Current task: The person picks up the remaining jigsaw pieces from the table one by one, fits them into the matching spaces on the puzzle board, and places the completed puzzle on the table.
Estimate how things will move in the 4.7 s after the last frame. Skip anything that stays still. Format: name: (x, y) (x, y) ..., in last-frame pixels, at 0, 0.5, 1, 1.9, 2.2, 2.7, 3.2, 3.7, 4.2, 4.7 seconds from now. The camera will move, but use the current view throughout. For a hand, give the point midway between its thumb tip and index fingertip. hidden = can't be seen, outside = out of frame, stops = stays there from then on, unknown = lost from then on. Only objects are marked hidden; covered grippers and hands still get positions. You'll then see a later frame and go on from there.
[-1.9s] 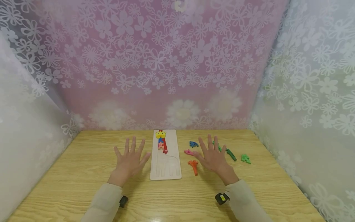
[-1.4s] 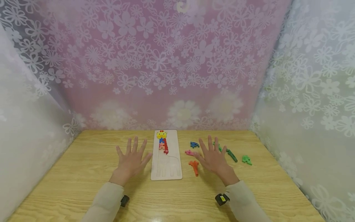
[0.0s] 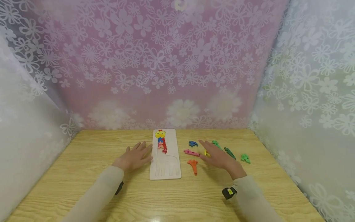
right hand: (203, 147) (204, 147) (206, 144) (215, 142) (217, 145) (214, 144) (221, 144) (232, 149) (244, 156) (246, 159)

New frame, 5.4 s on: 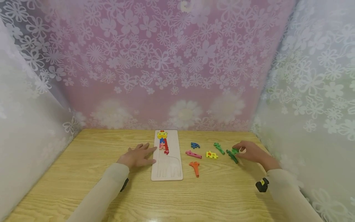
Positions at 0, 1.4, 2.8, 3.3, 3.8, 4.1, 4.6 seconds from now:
small green jigsaw piece: (235, 152) (196, 147) (172, 149) (166, 151) (162, 153) stops
right hand: (236, 152) (197, 147) (174, 150) (168, 151) (165, 153) stops

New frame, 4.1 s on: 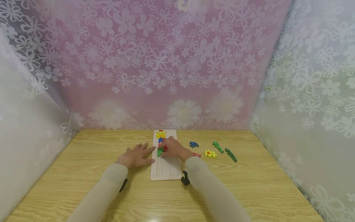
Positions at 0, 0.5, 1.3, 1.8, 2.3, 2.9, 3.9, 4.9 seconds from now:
right hand: (163, 153) (163, 152) (164, 153) (164, 153) (168, 152) (173, 150) (195, 148) (211, 153)

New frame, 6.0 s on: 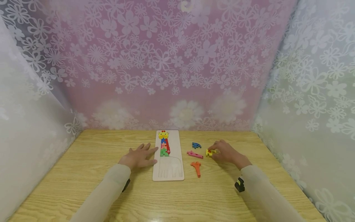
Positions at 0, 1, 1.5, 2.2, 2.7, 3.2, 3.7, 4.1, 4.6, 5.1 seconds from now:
yellow jigsaw piece with red spot: (211, 153) (198, 150) (188, 150) (179, 153) (172, 154) (169, 155) (167, 156) stops
right hand: (213, 153) (201, 151) (191, 151) (181, 154) (175, 155) (172, 156) (170, 156) (169, 157) stops

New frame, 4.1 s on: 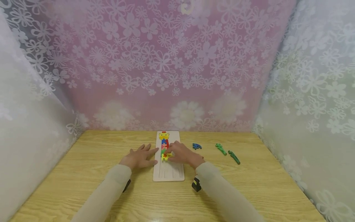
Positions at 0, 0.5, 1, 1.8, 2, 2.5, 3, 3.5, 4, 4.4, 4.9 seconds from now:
right hand: (169, 157) (168, 158) (168, 159) (168, 159) (169, 158) (184, 151) (193, 149) (196, 148) stops

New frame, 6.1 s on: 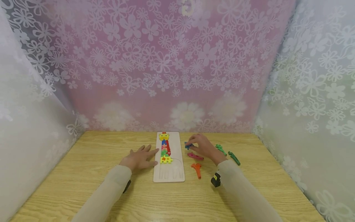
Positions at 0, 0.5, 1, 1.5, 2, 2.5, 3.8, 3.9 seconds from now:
dark blue jigsaw piece: (189, 146) (186, 146) (183, 147) (180, 150) (178, 153) (176, 156) (175, 160) (175, 159)
right hand: (191, 147) (188, 146) (185, 148) (182, 151) (180, 154) (179, 156) (177, 160) (177, 160)

